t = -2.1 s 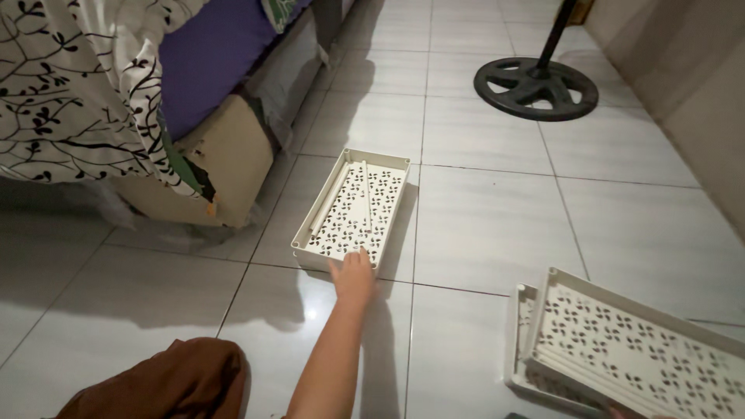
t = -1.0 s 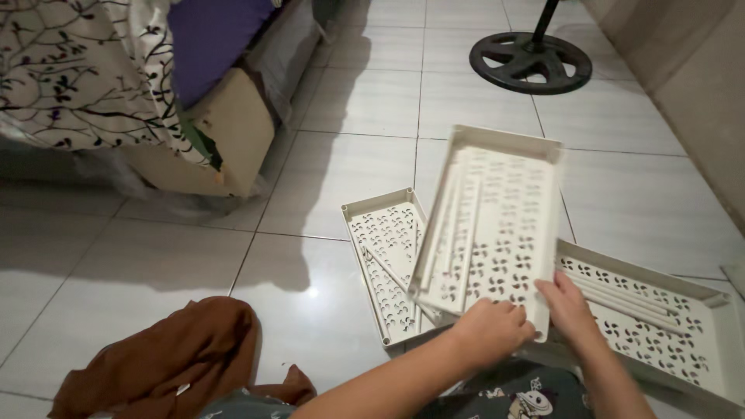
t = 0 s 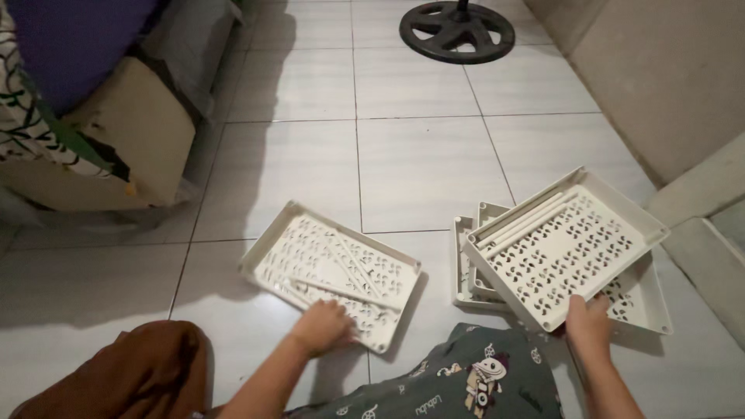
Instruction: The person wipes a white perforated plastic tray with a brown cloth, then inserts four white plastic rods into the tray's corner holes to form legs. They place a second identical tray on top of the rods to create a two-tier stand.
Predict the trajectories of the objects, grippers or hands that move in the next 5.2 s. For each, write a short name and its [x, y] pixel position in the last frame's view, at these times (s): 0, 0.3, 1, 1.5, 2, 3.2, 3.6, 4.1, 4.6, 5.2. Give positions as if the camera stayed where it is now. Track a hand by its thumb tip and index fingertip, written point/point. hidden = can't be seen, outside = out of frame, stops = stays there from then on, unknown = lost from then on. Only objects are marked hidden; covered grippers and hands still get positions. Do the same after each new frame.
white perforated plastic tray: [332, 277] [325, 299] [325, 293] [325, 293] [325, 293] [338, 294] [349, 287] [349, 287] [349, 287] [332, 277]
white plastic rod: hidden [353, 308] [353, 308] [352, 300] [352, 302] [356, 306] [371, 296] [379, 292] [434, 257] [454, 252]
white plastic rod: [359, 269] [359, 269] [359, 269] [319, 273] [330, 278] [332, 287] stops
left hand: [349, 337]/[343, 328] [385, 326]/[377, 327] [313, 341]/[301, 325] [316, 322]/[302, 308] [316, 321]/[306, 305] [343, 334]/[348, 331] [346, 315]/[341, 307] [342, 307]/[342, 302] [373, 323]/[367, 303] [328, 319]/[332, 320]
right hand: [577, 297]/[592, 294] [570, 290]/[564, 292] [390, 279]/[386, 269] [358, 278]/[349, 269] [368, 266]/[368, 265] [619, 284]/[608, 285] [593, 266]/[606, 257] [419, 273]/[425, 256] [447, 246]/[442, 247] [450, 247]/[449, 245]

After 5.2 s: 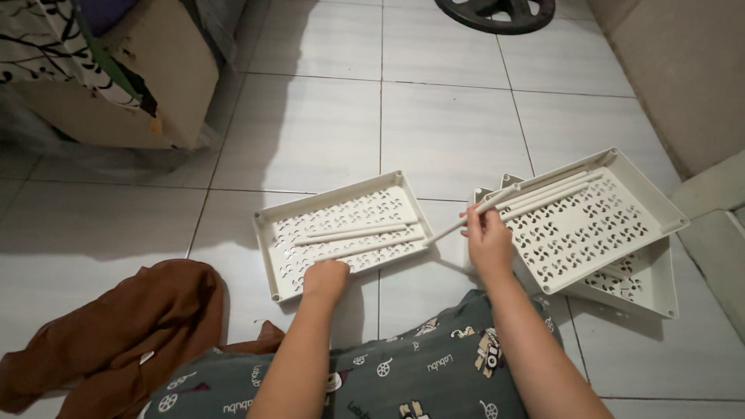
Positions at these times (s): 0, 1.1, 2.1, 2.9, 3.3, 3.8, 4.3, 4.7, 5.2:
white plastic rod: [473, 216] [459, 206] [449, 189] [443, 194] [441, 202] [444, 193] [437, 210] [438, 213] [455, 232]
left hand: [337, 275]/[340, 277] [340, 275]/[346, 276] [349, 278]/[353, 268] [349, 277]/[353, 265] [350, 278]/[353, 267] [349, 278]/[355, 265] [345, 279]/[354, 267] [350, 277]/[358, 266] [345, 282]/[352, 275]
right hand: [471, 211]/[469, 210] [456, 206]/[458, 204] [474, 147]/[477, 180] [461, 167]/[462, 196] [467, 178]/[459, 208] [457, 183]/[469, 208] [457, 185]/[456, 212] [461, 190]/[465, 217] [459, 200]/[460, 221]

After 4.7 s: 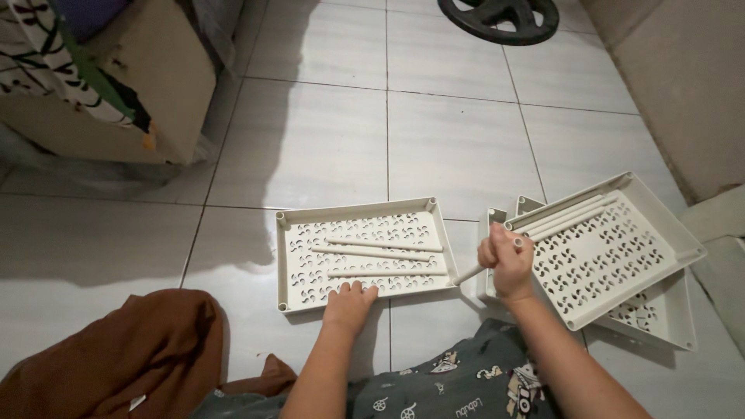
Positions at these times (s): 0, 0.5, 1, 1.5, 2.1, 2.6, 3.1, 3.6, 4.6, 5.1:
white perforated plastic tray: [365, 255] [367, 262] [373, 269] [366, 260] [373, 261] [388, 252] [361, 252] [354, 247] [377, 278] [382, 285]
white plastic rod: [487, 263] [493, 268] [273, 207] stops
white plastic rod: [370, 254] [370, 254] [370, 254] [370, 254] [370, 254] [370, 254] [375, 247] [420, 228] [442, 230] [498, 247]
left hand: [361, 306]/[369, 295] [357, 313]/[364, 304] [329, 322]/[331, 318] [365, 329]/[365, 327] [305, 281]/[300, 270] [340, 318]/[340, 325] [371, 326]/[379, 342] [271, 324]/[260, 317] [195, 376]/[202, 357] [400, 335]/[402, 321]
right hand: [498, 226]/[501, 255] [490, 233]/[490, 256] [435, 309]/[441, 309] [423, 303]/[430, 303] [391, 297]/[400, 291] [414, 271]/[413, 257] [414, 271]/[413, 254] [421, 274]/[441, 265] [454, 268]/[455, 258] [491, 232]/[475, 240]

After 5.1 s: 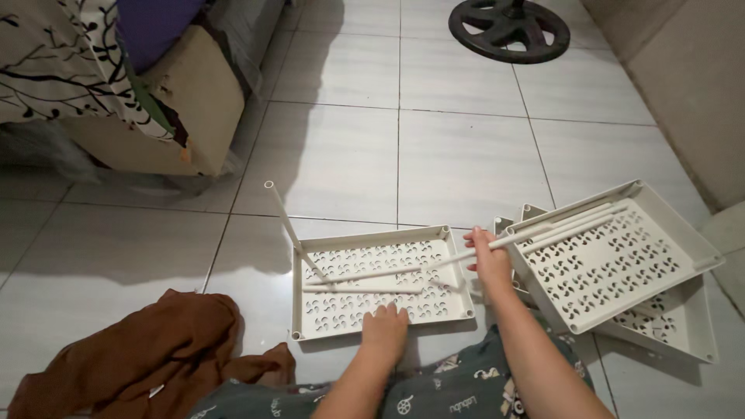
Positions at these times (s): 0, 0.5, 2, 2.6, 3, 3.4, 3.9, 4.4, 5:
white perforated plastic tray: [381, 283] [373, 280] [375, 281] [372, 285] [378, 279] [377, 279] [373, 274] [366, 277] [358, 273]
white plastic rod: [489, 246] [474, 191] [457, 189] [455, 180] [464, 186] [462, 180] [434, 179] stops
left hand: [397, 330]/[399, 316] [381, 327]/[383, 325] [384, 322]/[379, 316] [382, 326]/[378, 320] [381, 326]/[380, 316] [381, 323]/[380, 315] [386, 312]/[382, 309] [379, 319]/[376, 312] [331, 253]/[332, 250]
right hand: [478, 229]/[466, 238] [471, 175]/[464, 197] [459, 171]/[459, 183] [456, 157]/[472, 181] [471, 164]/[468, 189] [464, 159]/[475, 185] [408, 265]/[408, 256] [401, 284]/[402, 282] [437, 277]/[434, 271]

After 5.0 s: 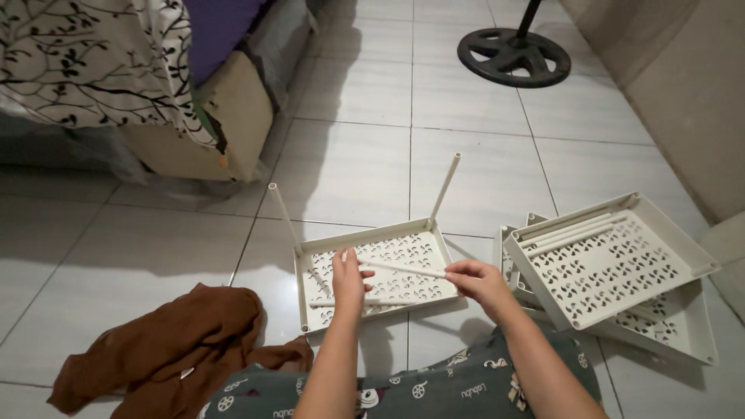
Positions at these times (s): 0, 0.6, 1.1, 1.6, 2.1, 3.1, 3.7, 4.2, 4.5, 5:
white plastic rod: [402, 269] [496, 268] [505, 269] [492, 262] [486, 263] [486, 251] [484, 258] [488, 265] [458, 161] [458, 161]
left hand: [352, 254]/[352, 253] [401, 303]/[389, 291] [395, 320]/[390, 311] [392, 316]/[389, 309] [390, 325]/[386, 314] [395, 339]/[387, 313] [398, 342]/[386, 311] [392, 324]/[389, 307] [385, 319]/[392, 311] [361, 309]/[359, 299]
right hand: [451, 276]/[448, 272] [493, 261]/[484, 266] [501, 260]/[494, 269] [482, 262]/[481, 269] [493, 233]/[485, 238] [492, 234]/[498, 243] [496, 238]/[498, 260] [502, 234]/[498, 256] [459, 279]/[481, 273] [434, 317]/[447, 305]

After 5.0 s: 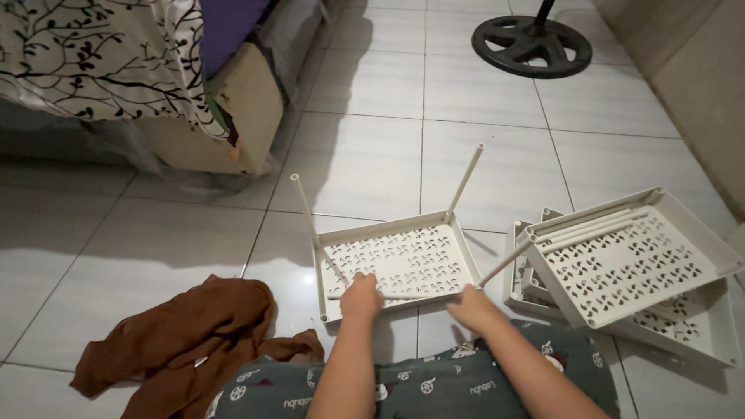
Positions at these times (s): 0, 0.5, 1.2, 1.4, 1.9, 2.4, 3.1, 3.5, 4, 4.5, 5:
white perforated plastic tray: [397, 267] [395, 255] [400, 249] [401, 249] [406, 241] [407, 236] [408, 236] [406, 237] [407, 236] [403, 230] [401, 232]
white plastic rod: [384, 297] [385, 260] [464, 271] [469, 266] [456, 262] [463, 265] [454, 286] [450, 282] [458, 270] [449, 262] [450, 265]
left hand: [375, 296]/[372, 286] [370, 283]/[367, 278] [357, 294]/[354, 285] [344, 291]/[345, 288] [399, 304]/[389, 296] [402, 304]/[384, 294] [402, 305]/[384, 295] [403, 304]/[384, 294] [402, 303]/[396, 297] stops
right hand: [447, 306]/[460, 294] [438, 299]/[451, 268] [461, 262]/[459, 262] [467, 258]/[464, 257] [453, 262]/[452, 259] [458, 264]/[458, 261] [442, 291]/[442, 287] [441, 294]/[441, 288] [480, 241]/[468, 269] [454, 243]/[467, 262] [457, 250]/[452, 272]

